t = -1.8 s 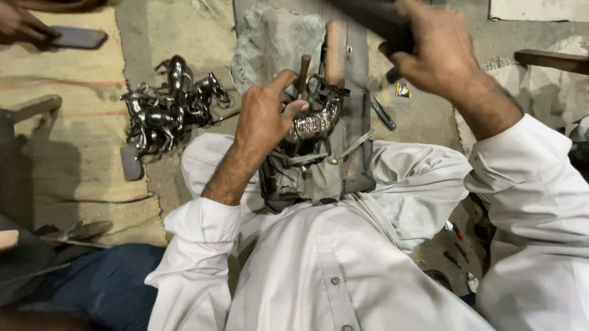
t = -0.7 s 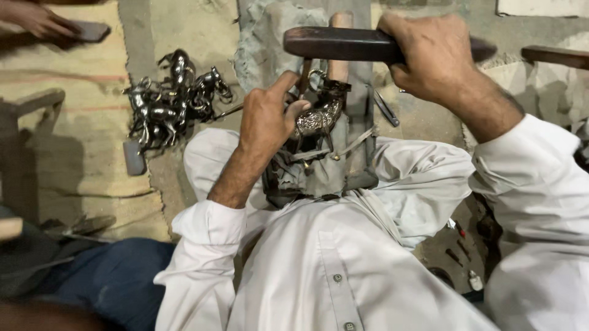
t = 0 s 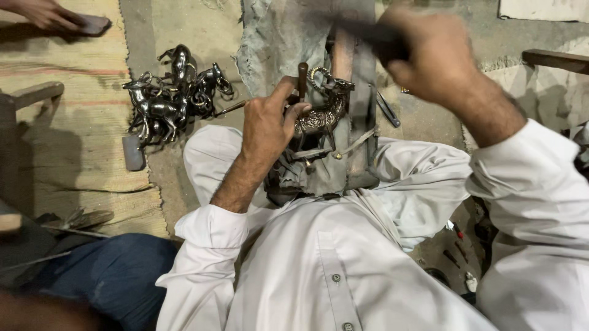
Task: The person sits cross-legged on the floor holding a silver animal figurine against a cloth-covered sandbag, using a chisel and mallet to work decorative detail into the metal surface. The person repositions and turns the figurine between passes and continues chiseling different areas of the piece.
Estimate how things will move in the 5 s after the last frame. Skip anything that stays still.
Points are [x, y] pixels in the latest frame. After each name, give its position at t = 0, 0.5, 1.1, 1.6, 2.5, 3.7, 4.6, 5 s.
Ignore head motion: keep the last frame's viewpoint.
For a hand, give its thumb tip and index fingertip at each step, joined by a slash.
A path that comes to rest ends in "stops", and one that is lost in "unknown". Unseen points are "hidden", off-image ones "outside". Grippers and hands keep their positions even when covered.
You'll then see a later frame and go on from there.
dark flat wooden mallet stick: [387, 39] [380, 54] [375, 50] [375, 64] [385, 45] [374, 91] [380, 85] [389, 52]
small metal chisel: [302, 87] [304, 91] [303, 95] [300, 102] [300, 106] [239, 96] [293, 96] [299, 102]
left hand: [311, 101]/[295, 88] [309, 108]/[294, 96] [307, 110]/[294, 98] [302, 118]/[291, 109] [300, 120]/[295, 99] [259, 112]/[248, 96] [302, 112]/[298, 94] [306, 114]/[302, 103]
right hand: [386, 54]/[387, 29] [388, 62]/[383, 39] [385, 65]/[377, 45] [378, 71]/[373, 46] [391, 64]/[393, 44] [374, 120]/[379, 101] [384, 116]/[387, 92] [386, 74]/[384, 48]

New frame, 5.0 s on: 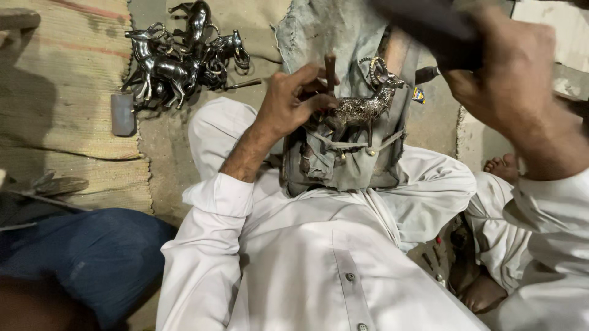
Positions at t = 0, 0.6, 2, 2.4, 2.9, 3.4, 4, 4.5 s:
dark flat wooden mallet stick: [456, 39] [467, 42] [478, 72] [474, 74] [483, 82] [484, 93] [482, 99] [485, 102]
small metal chisel: [330, 81] [326, 85] [320, 100] [320, 97] [316, 106] [316, 113] [317, 125] [316, 127]
left hand: [336, 96]/[332, 83] [329, 101]/[325, 83] [324, 109]/[324, 85] [327, 109]/[318, 89] [328, 111]/[324, 91] [329, 116]/[325, 98] [316, 119]/[321, 100] [323, 120]/[329, 102]
right hand: [444, 64]/[452, 33] [466, 49]/[469, 29] [469, 74]/[469, 65] [464, 75]/[467, 66] [475, 80]/[473, 78] [472, 79]/[476, 85] [470, 87]/[469, 85] [471, 90]/[468, 83]

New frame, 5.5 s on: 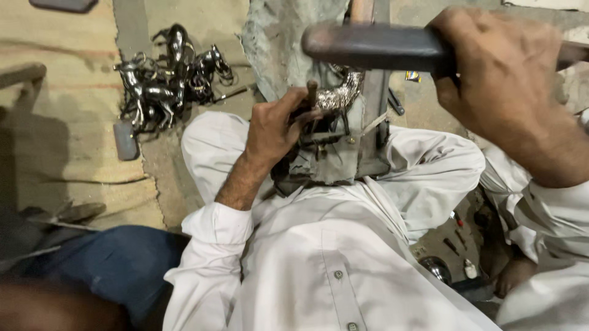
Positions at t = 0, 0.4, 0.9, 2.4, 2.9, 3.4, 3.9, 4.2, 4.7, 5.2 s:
dark flat wooden mallet stick: [442, 51] [448, 61] [453, 64] [402, 98] [395, 83] [406, 21] [419, 17] [423, 22] [426, 34] [432, 42]
small metal chisel: [312, 98] [313, 99] [318, 93] [243, 68] [286, 64] [288, 69] [286, 72] [286, 77] [287, 87] [291, 95]
left hand: [301, 117]/[307, 92] [308, 113]/[309, 88] [316, 115]/[311, 95] [267, 82]/[251, 57] [296, 87]/[293, 68] [298, 91]/[290, 74] [294, 92]/[288, 71] [291, 91]/[285, 74] [289, 98]/[285, 79] [293, 101]/[287, 86]
right hand: [445, 66]/[443, 41] [447, 67]/[439, 47] [446, 70]/[446, 50] [393, 128]/[397, 105] [395, 115]/[401, 92] [386, 28]/[384, 3] [402, 29]/[396, 1] [402, 23]/[399, 9] [410, 30]/[406, 17] [414, 39]/[412, 29]

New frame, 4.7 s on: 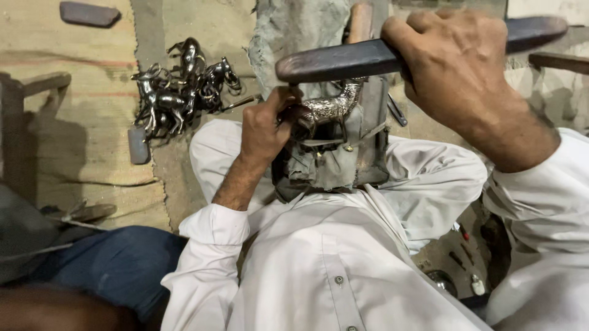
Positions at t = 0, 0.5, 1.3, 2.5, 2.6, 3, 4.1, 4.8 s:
dark flat wooden mallet stick: [421, 51] [427, 58] [435, 68] [424, 69] [417, 70] [413, 80] [434, 68] [446, 72]
small metal chisel: [295, 97] [298, 105] [299, 116] [300, 112] [301, 113] [287, 110] [316, 116] [307, 116]
left hand: [297, 108]/[294, 91] [301, 110]/[295, 97] [307, 119]/[300, 102] [305, 121]/[297, 103] [306, 122]/[297, 107] [299, 117]/[289, 102] [310, 124]/[314, 102] [312, 121]/[306, 103]
right hand: [407, 47]/[402, 36] [410, 55]/[408, 46] [407, 65]/[410, 62] [416, 65]/[416, 51] [411, 67]/[411, 59] [407, 90]/[402, 66] [434, 69]/[433, 58] [429, 62]/[425, 57]

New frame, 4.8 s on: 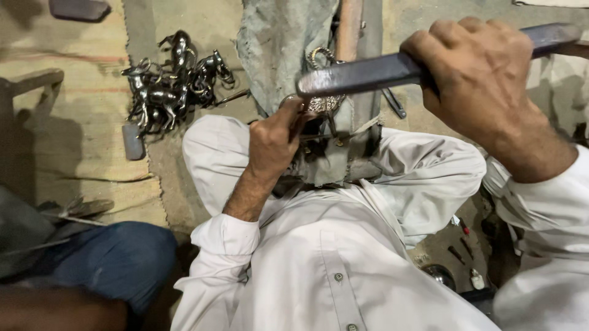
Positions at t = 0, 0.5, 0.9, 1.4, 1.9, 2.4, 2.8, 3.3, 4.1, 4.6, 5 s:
dark flat wooden mallet stick: [437, 62] [434, 53] [435, 59] [434, 61] [421, 63] [417, 74] [423, 62] [440, 64] [397, 100] [365, 140] [367, 137]
small metal chisel: [302, 109] [301, 104] [302, 112] [300, 116] [302, 113] [294, 104] [301, 113] [300, 113] [237, 104] [250, 124] [250, 119]
left hand: [307, 114]/[299, 95] [305, 117]/[298, 99] [305, 122]/[299, 100] [302, 125]/[298, 102] [301, 124]/[294, 102] [296, 113]/[290, 91] [309, 115]/[298, 96] [306, 116]/[299, 96] [257, 113]/[242, 97] [270, 127]/[255, 119] [270, 121]/[254, 112]
right hand: [421, 52]/[416, 47] [424, 63]/[416, 44] [422, 63]/[415, 47] [414, 63]/[413, 52] [413, 67]/[409, 52] [416, 83]/[405, 58] [409, 55]/[414, 51] [426, 65]/[424, 59] [386, 124]/[397, 101] [346, 152]/[351, 148] [347, 144]/[351, 143]

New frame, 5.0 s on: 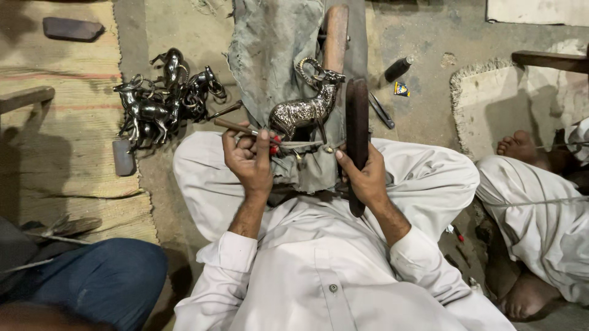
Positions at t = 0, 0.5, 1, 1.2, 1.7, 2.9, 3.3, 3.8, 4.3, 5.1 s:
dark flat wooden mallet stick: [357, 145] [357, 131] [359, 130] [360, 133] [361, 147] [443, 88] [438, 85] [433, 73] [436, 81] [441, 78]
small metal chisel: [244, 130] [241, 113] [241, 112] [243, 117] [244, 125] [338, 104] [335, 103] [334, 105] [335, 109] [330, 107]
left hand: [263, 132]/[247, 124] [262, 117]/[245, 107] [262, 117]/[244, 107] [263, 122]/[246, 112] [265, 131]/[248, 117] [332, 115]/[333, 95] [334, 115]/[331, 100] [325, 118]/[329, 98] [330, 119]/[331, 103] [324, 121]/[322, 100]
right hand: [338, 153]/[342, 152] [338, 140]/[342, 139] [339, 139]/[344, 138] [341, 143]/[346, 141] [344, 156]/[346, 152] [431, 93]/[426, 71] [436, 96]/[435, 76] [433, 89]/[428, 70] [437, 87]/[434, 72] [430, 81]/[423, 64]

